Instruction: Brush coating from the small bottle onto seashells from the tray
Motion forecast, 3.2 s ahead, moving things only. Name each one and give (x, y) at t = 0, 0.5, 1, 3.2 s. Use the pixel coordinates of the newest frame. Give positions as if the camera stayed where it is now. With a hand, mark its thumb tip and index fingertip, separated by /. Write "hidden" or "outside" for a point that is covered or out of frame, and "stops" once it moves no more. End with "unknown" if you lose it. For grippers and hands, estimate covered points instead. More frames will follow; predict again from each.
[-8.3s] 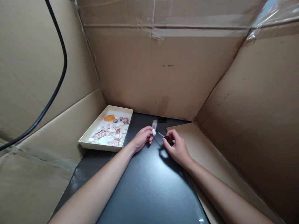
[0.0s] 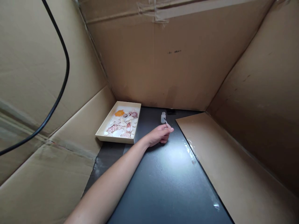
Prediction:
small brush with black cap handle: (166, 123) (166, 123) (165, 123) (171, 129)
left hand: (175, 130)/(168, 131) (175, 130)/(168, 130) (171, 127)/(167, 128) (130, 126)/(133, 121)

